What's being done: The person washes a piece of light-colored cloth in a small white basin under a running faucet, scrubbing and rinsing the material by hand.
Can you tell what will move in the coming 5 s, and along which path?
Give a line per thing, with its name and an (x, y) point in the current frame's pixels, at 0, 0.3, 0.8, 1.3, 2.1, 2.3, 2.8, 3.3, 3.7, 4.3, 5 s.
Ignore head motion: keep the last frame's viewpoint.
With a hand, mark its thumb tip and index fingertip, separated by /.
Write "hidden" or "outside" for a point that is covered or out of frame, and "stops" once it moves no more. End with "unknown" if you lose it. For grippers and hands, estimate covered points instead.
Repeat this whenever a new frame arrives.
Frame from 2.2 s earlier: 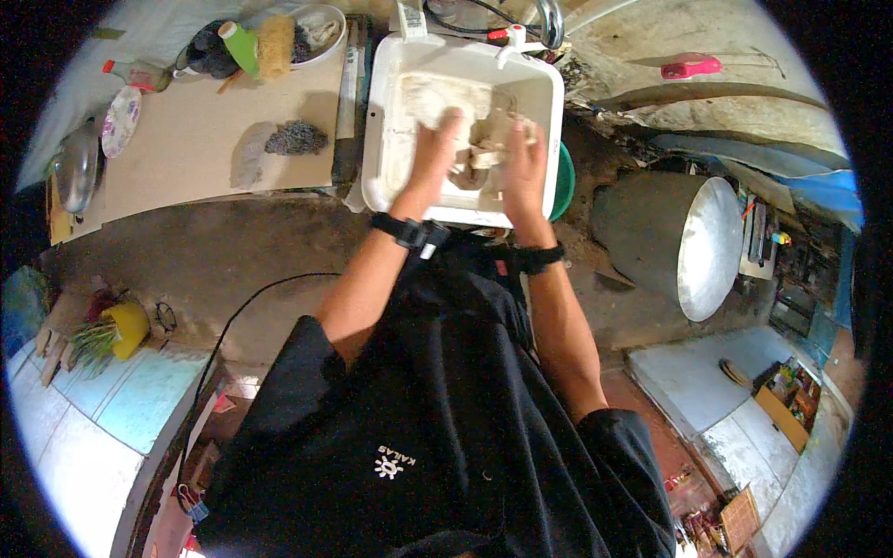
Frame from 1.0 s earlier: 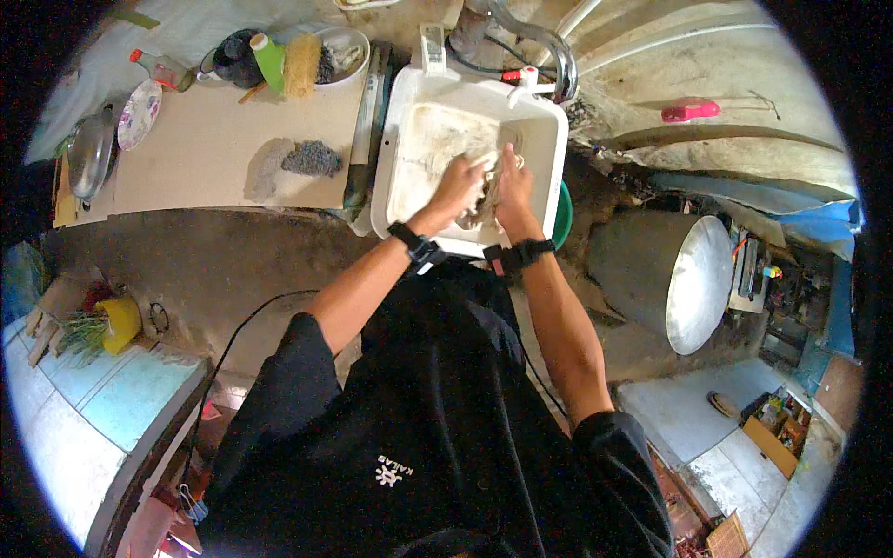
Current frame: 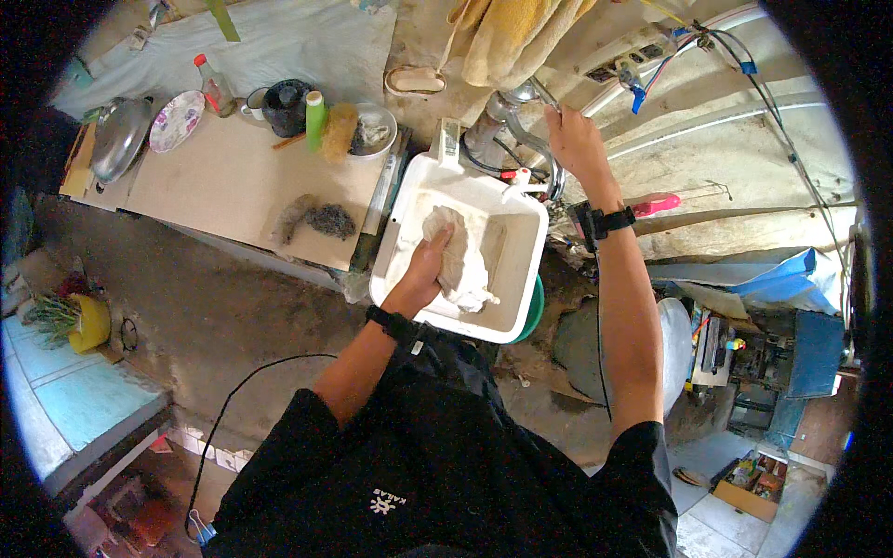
light-colored cloth: (452, 251) (454, 238) (450, 226) (459, 226) (467, 226) (469, 226) (459, 224) (462, 225) (468, 240) (496, 273) (554, 261)
left hand: (456, 237)/(466, 240) (464, 235)/(472, 237) (459, 218)/(467, 222) (462, 218)/(469, 219) (468, 219)/(476, 220) (471, 218)/(479, 218) (465, 216)/(472, 217) (463, 214)/(471, 214) (471, 227)/(476, 224) (517, 244)/(522, 245) (546, 273)/(555, 250)
right hand: (558, 118)/(567, 132) (546, 99)/(552, 106) (544, 109)/(549, 119) (547, 103)/(550, 109) (550, 111)/(556, 115) (536, 64)/(538, 57) (552, 115)/(554, 119) (547, 180)/(541, 182) (533, 185)/(526, 192) (524, 252)/(506, 249) (571, 260)/(566, 256)

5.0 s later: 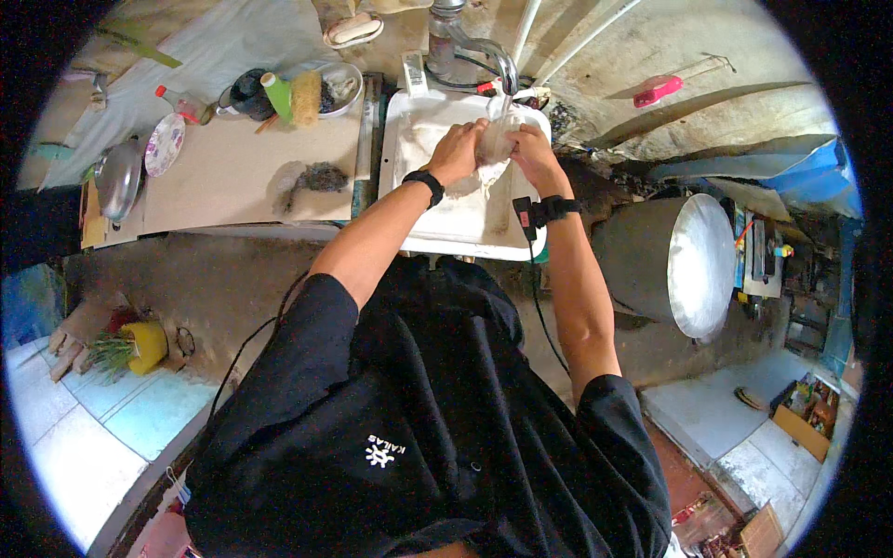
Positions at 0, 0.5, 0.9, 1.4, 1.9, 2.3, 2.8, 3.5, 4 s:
light-colored cloth: (493, 145) (527, 120) (510, 109) (518, 116) (507, 122) (498, 122) (484, 116) (449, 136) (392, 159)
left hand: (489, 165)/(492, 132) (520, 129)/(525, 116) (511, 135)/(505, 105) (510, 126)/(504, 107) (503, 110)/(502, 115) (497, 103)/(494, 106) (461, 116)/(490, 90) (441, 132)/(459, 122) (394, 166)/(395, 159)
right hand: (514, 137)/(508, 135) (525, 140)/(539, 124) (522, 109)/(521, 112) (512, 120)/(505, 116) (499, 122)/(495, 121) (489, 121)/(488, 122) (495, 115)/(488, 114) (439, 155)/(446, 159) (400, 167)/(407, 159)

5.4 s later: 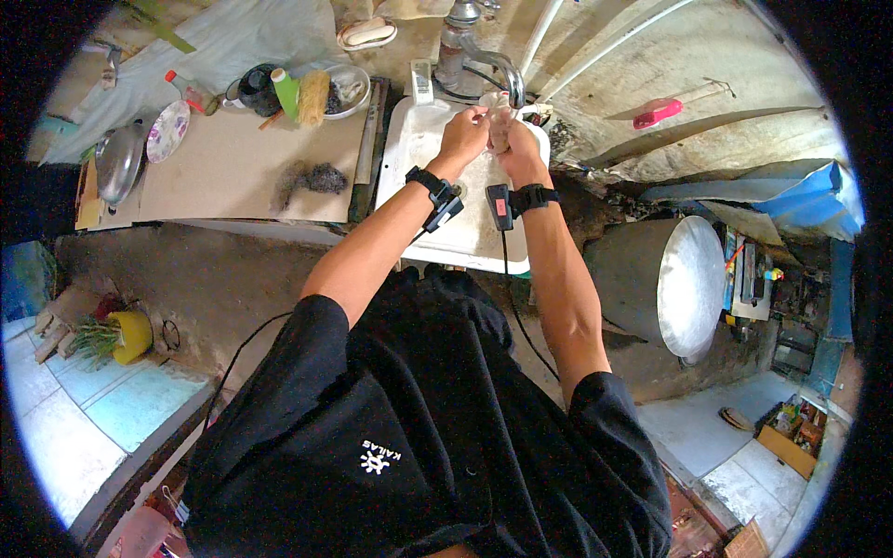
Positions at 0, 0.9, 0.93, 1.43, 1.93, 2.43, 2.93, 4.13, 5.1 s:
light-colored cloth: (498, 123) (489, 122) (488, 121) (506, 140) (521, 150) (482, 120) (482, 140) (443, 163) (512, 132)
left hand: (495, 125)/(492, 118) (474, 127)/(476, 126) (474, 127)/(475, 126) (498, 133)/(492, 132) (516, 149)/(519, 140) (472, 129)/(493, 104) (474, 119)/(490, 112) (439, 166)/(444, 163) (493, 144)/(498, 124)
right hand: (510, 120)/(504, 122) (509, 122)/(497, 121) (509, 123)/(497, 122) (520, 149)/(506, 149) (514, 159)/(508, 156) (493, 125)/(483, 125) (470, 135)/(465, 132) (447, 172)/(455, 165) (523, 132)/(514, 131)

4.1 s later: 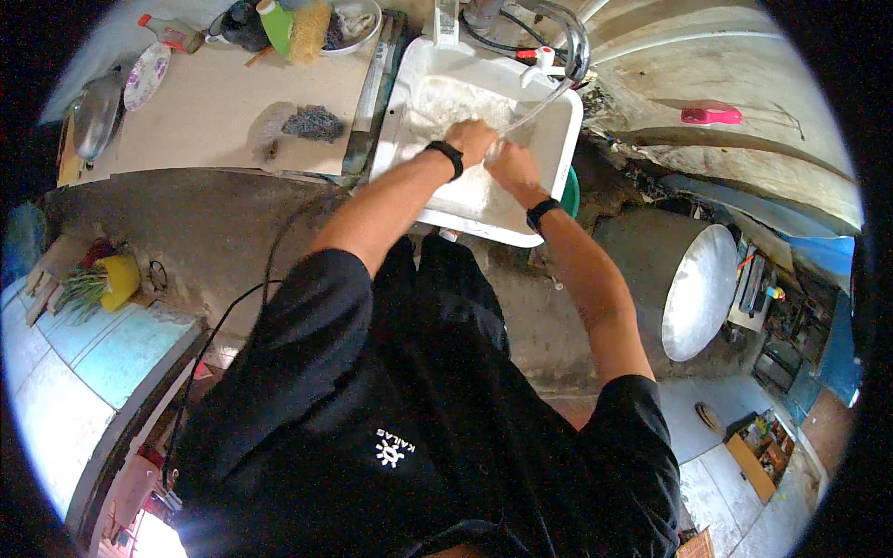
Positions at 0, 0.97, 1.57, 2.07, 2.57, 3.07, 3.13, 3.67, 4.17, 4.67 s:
light-colored cloth: (494, 149) (612, 138) (650, 162) (639, 138) (643, 136) (652, 172) (658, 182) (640, 193) (539, 210) (601, 141)
left hand: (488, 152)/(494, 149) (584, 150)/(596, 123) (665, 157)/(643, 168) (668, 149)/(648, 157) (628, 135)/(620, 131) (639, 188)/(685, 153) (657, 212)/(691, 167) (620, 185)/(658, 192) (522, 230)/(517, 216) (575, 154)/(584, 115)
right hand: (498, 163)/(510, 154) (625, 142)/(613, 137) (659, 171)/(648, 169) (615, 167)/(644, 158) (665, 134)/(659, 135) (677, 177)/(661, 180) (679, 185)/(660, 188) (627, 227)/(623, 219) (556, 218)/(558, 208) (593, 173)/(590, 177)

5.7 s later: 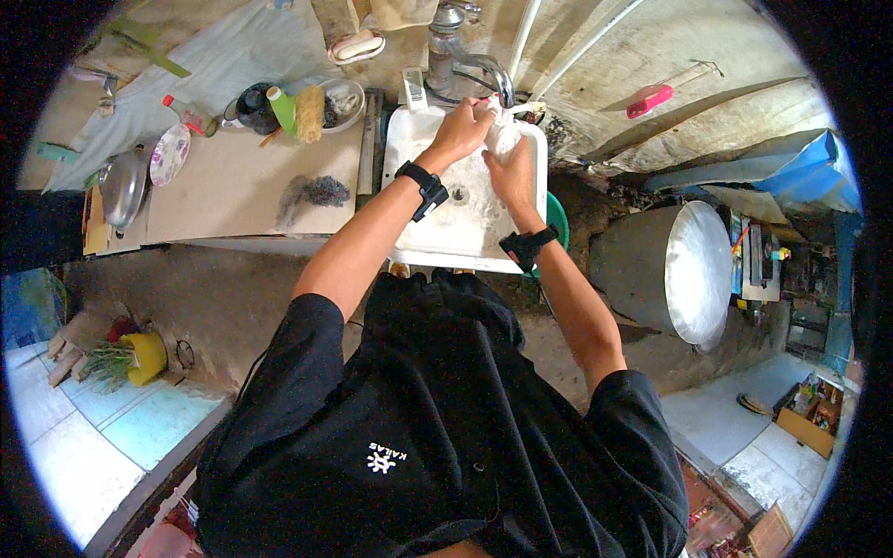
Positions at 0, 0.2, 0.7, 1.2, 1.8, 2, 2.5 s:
light-colored cloth: (500, 131) (507, 130) (489, 112) (484, 109) (506, 153) (500, 145) (499, 124)
left hand: (504, 121)/(483, 113) (526, 135)/(499, 123) (477, 103)/(497, 107) (489, 116)/(486, 117) (512, 143)/(502, 129) (501, 147)/(491, 128) (490, 127)/(485, 120)
right hand: (496, 159)/(518, 141) (513, 172)/(532, 143) (507, 149)/(508, 145) (484, 140)/(513, 126) (533, 158)/(528, 146) (522, 154)/(518, 140) (523, 134)/(527, 125)

